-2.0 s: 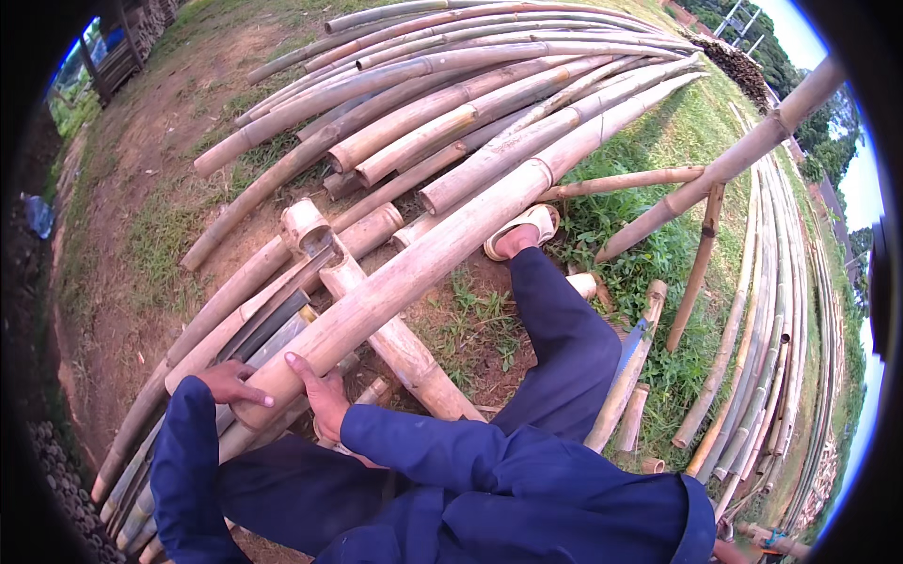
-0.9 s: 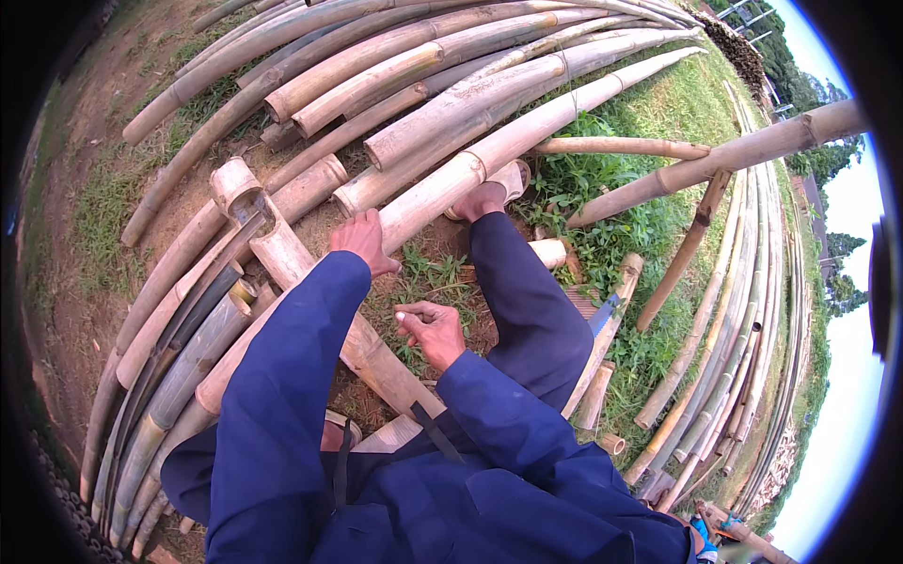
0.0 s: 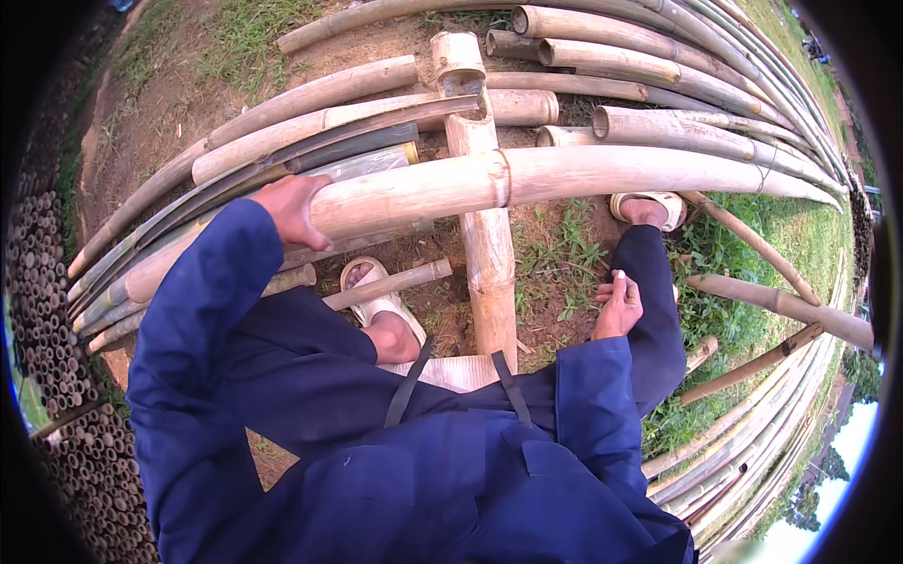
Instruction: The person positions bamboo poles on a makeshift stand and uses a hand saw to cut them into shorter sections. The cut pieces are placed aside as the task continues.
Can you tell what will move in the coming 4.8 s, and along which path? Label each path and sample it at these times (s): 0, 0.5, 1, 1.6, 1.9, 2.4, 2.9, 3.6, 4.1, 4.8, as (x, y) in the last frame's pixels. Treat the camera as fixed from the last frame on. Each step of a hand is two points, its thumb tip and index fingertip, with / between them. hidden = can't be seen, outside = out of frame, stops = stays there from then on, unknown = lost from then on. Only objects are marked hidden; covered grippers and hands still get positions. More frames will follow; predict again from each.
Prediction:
long pale bamboo pole: (501, 179) (491, 215) (517, 195) (455, 214) (407, 201) (392, 207) (439, 222) (429, 212) (400, 211) (438, 233)
thin split bamboo strip: (268, 164) (268, 164) (268, 164) (268, 164) (268, 164) (268, 164) (268, 164) (268, 164) (268, 164) (202, 200)
left hand: (322, 247)/(329, 193) (162, 309)/(163, 277) (489, 178)/(495, 146) (583, 227)/(576, 192) (555, 241)/(549, 204) (218, 261)/(225, 236) (210, 230)/(199, 200) (482, 204)/(477, 187) (451, 241)/(452, 193) (361, 133)/(358, 118)
right hand: (621, 272)/(613, 272) (610, 275)/(608, 269) (595, 284)/(594, 275) (605, 291)/(604, 284) (622, 282)/(619, 275) (611, 286)/(610, 276) (554, 262)/(565, 243) (586, 221)/(576, 169) (577, 219)/(560, 171) (540, 231)/(539, 168)

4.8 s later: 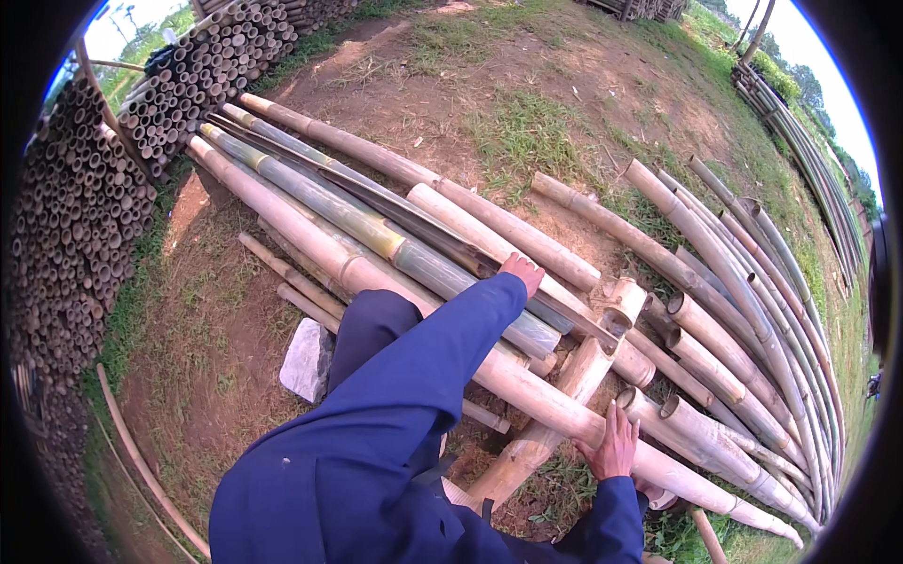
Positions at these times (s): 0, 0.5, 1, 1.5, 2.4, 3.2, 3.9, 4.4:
long pale bamboo pole: (529, 393) (452, 362) stops
thin split bamboo strip: (402, 211) (386, 207) (352, 224) (344, 235) (335, 247) (337, 250) (343, 260) (329, 243)
left hand: (528, 287)/(533, 275) (522, 289)/(528, 281) (414, 285)/(412, 263) (370, 267)/(373, 252) (345, 273)/(354, 254) (359, 301)/(381, 265) (383, 311)/(393, 284) (366, 289)/(372, 267)
right hand: (580, 442)/(613, 401) (553, 345)/(578, 312) (568, 377)/(574, 364) (512, 359)/(523, 347) (493, 353)/(510, 339) (480, 383)/(500, 340) (509, 382)/(524, 361) (490, 367)/(503, 349)

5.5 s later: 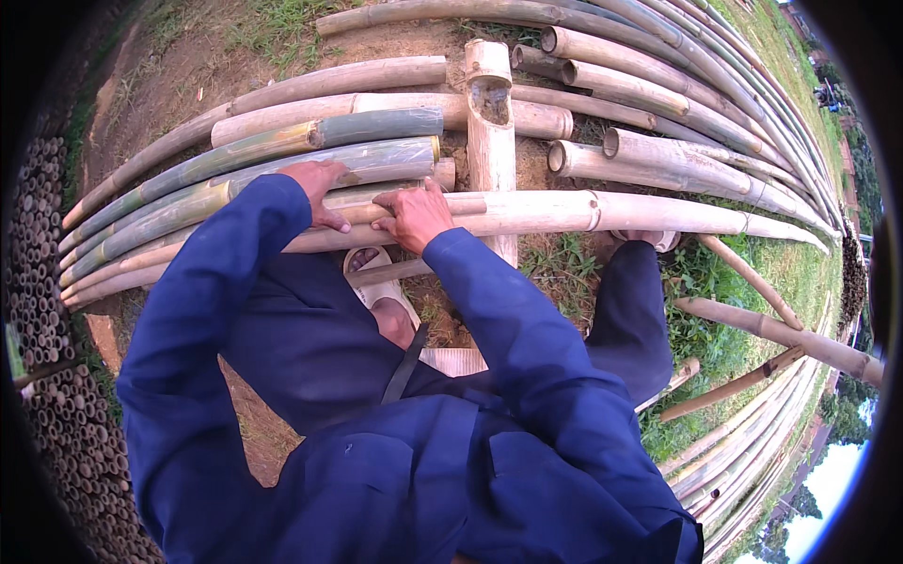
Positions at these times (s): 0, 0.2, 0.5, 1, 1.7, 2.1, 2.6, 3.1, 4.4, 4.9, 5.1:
long pale bamboo pole: (480, 220) (488, 213) (489, 213) (494, 211) (530, 214) stops
thin split bamboo strip: (233, 233) (253, 221) (263, 220) (266, 216) (314, 203) (454, 185) (451, 177) (471, 190) (334, 200) (335, 199) (344, 199)
hand saw with orange handle: hidden hidden hidden hidden hidden (628, 397) (604, 396) (637, 375) (584, 278) (584, 295) (587, 267)
left hand: (339, 230)/(339, 171) (371, 252)/(372, 194) (374, 250)/(372, 198) (383, 247)/(383, 199) (462, 237)/(470, 184) (458, 232)/(469, 168) (460, 226)/(466, 166) (465, 230)/(468, 171) (470, 236)/(471, 180) stops
right hand: (375, 225)/(380, 203) (391, 227)/(392, 189) (516, 237)/(523, 180) (558, 227)/(553, 190) (673, 292)/(700, 280) (604, 416)/(598, 412) (512, 412)/(516, 411) (522, 428)/(531, 425) (574, 353)/(582, 349) (574, 369)/(581, 353) (577, 337)/(581, 331)

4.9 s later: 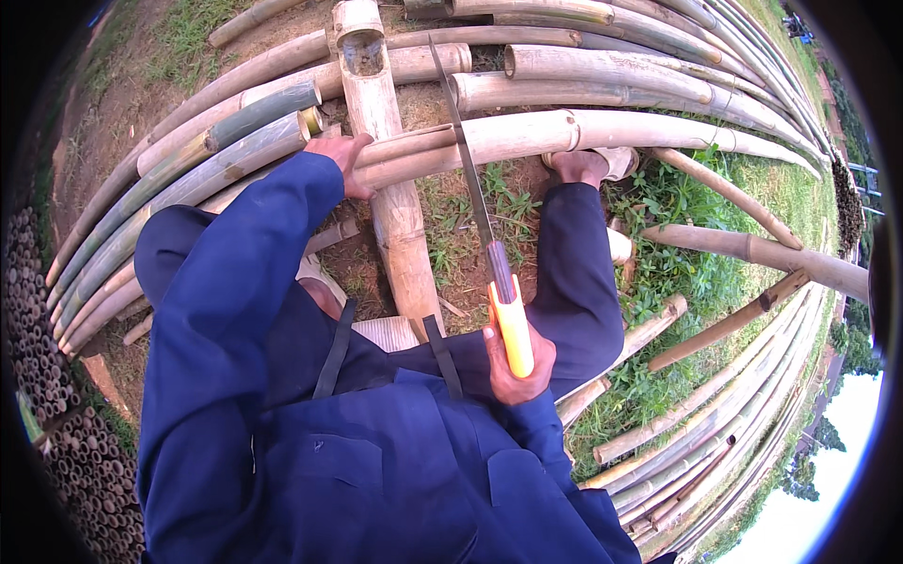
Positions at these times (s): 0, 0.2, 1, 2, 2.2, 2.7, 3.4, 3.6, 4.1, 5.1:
thin split bamboo strip: (233, 193) (240, 191) (239, 193) (139, 256) (139, 256) (233, 190) (172, 236) (147, 239) (151, 251) (136, 285)
hand saw with orange handle: (488, 237) (487, 203) (494, 268) (482, 168) (479, 149) (479, 156) (478, 132) stops
left hand: (365, 196)/(365, 140) (370, 197)/(371, 142) (367, 200)/(368, 143) outside (446, 54)/(432, 43) (363, 146)/(345, 135) (384, 175)/(342, 165) (367, 134)/(324, 146) (347, 168)/(313, 157) (388, 212)/(361, 212)
right hand: (490, 327)/(496, 307) (488, 288)/(494, 281) (494, 356)/(502, 326) (497, 216)/(493, 209) (494, 218)/(497, 223) (484, 230)/(486, 221) (509, 217)/(508, 218) (513, 217)/(512, 219) (515, 217)/(515, 223) (514, 216)/(513, 232)

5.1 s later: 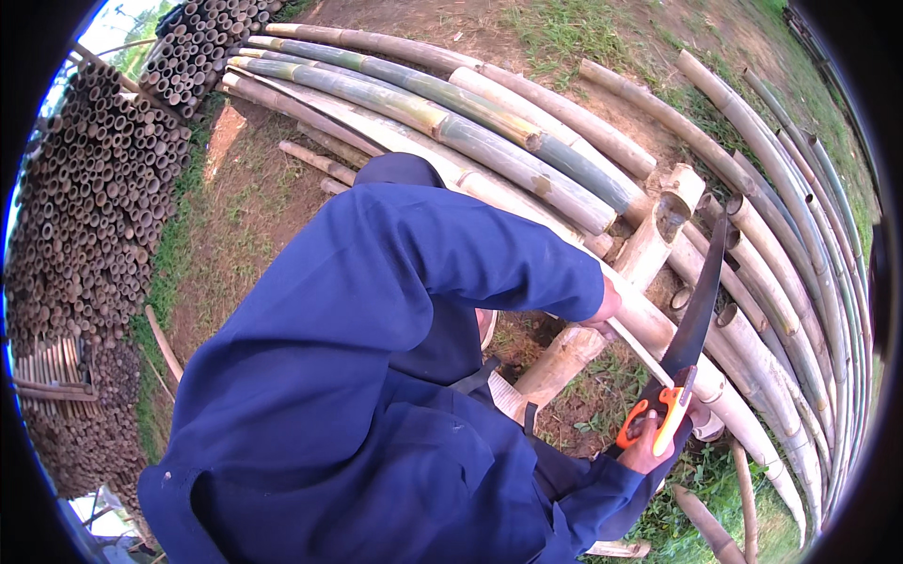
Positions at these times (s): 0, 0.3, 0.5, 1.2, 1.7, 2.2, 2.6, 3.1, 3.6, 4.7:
long pale bamboo pole: (578, 254) (578, 254) (578, 254) (578, 254) (642, 314) (647, 320) stops
thin split bamboo strip: (430, 166) (441, 183) (424, 183) (458, 133) (536, 141) stops
hand saw with orange handle: (687, 345) (687, 344) (686, 345) (687, 351) (676, 353) (628, 414) (623, 415) (620, 421) (614, 426) (667, 362)
left hand: (608, 339)/(589, 317) (597, 348)/(582, 323) (580, 343)/(567, 324) (554, 215)/(557, 203) (582, 286)/(608, 245) (568, 288)/(604, 261) stops
right hand: (655, 411)/(645, 419) (654, 412)/(647, 419) (654, 414)/(647, 420) (653, 413)/(650, 412) (633, 404)/(641, 397) (577, 462)/(592, 452) (567, 472)/(587, 461) (562, 479)/(580, 468) (557, 483)/(577, 472) (613, 421)/(618, 418)

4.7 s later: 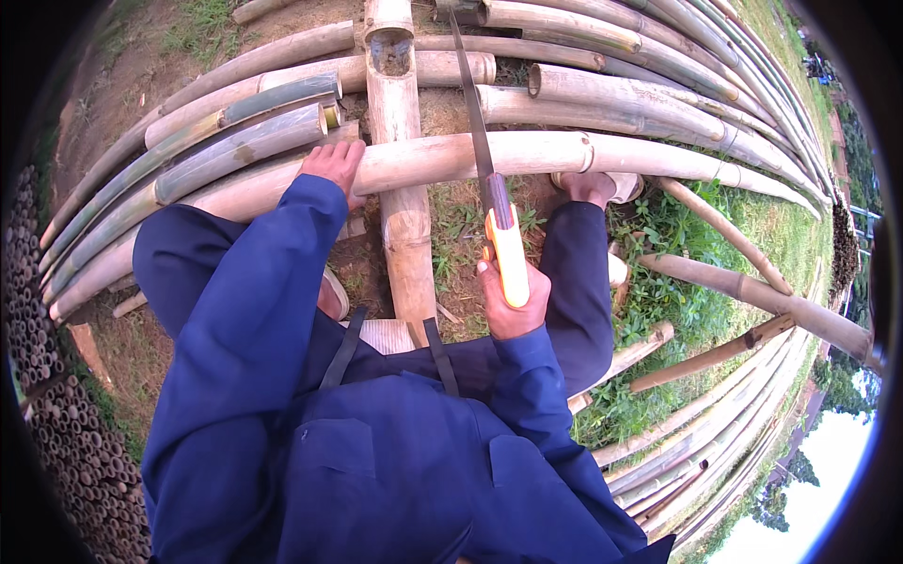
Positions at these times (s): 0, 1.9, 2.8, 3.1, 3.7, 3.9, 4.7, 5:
long pale bamboo pole: (423, 161) (469, 150) (445, 158) (428, 162) (434, 158) (426, 159) (433, 154) (422, 160)
hand saw with orange handle: (490, 176) (468, 238) (500, 181) (498, 296) (495, 205) (501, 298) (494, 189) (500, 302)
left hand: (354, 197)/(359, 144) (343, 204)/(343, 152) (357, 200)/(363, 143) (353, 203)/(353, 153) (356, 203)/(362, 148) (350, 205)/(355, 150) stops
right hand: (485, 277)/(490, 270) (454, 303)/(461, 294) (476, 259)/(485, 269) (492, 387)/(499, 369) (487, 303)/(491, 301) (499, 406)/(510, 374) (482, 278)/(490, 283) (498, 390)/(506, 370)

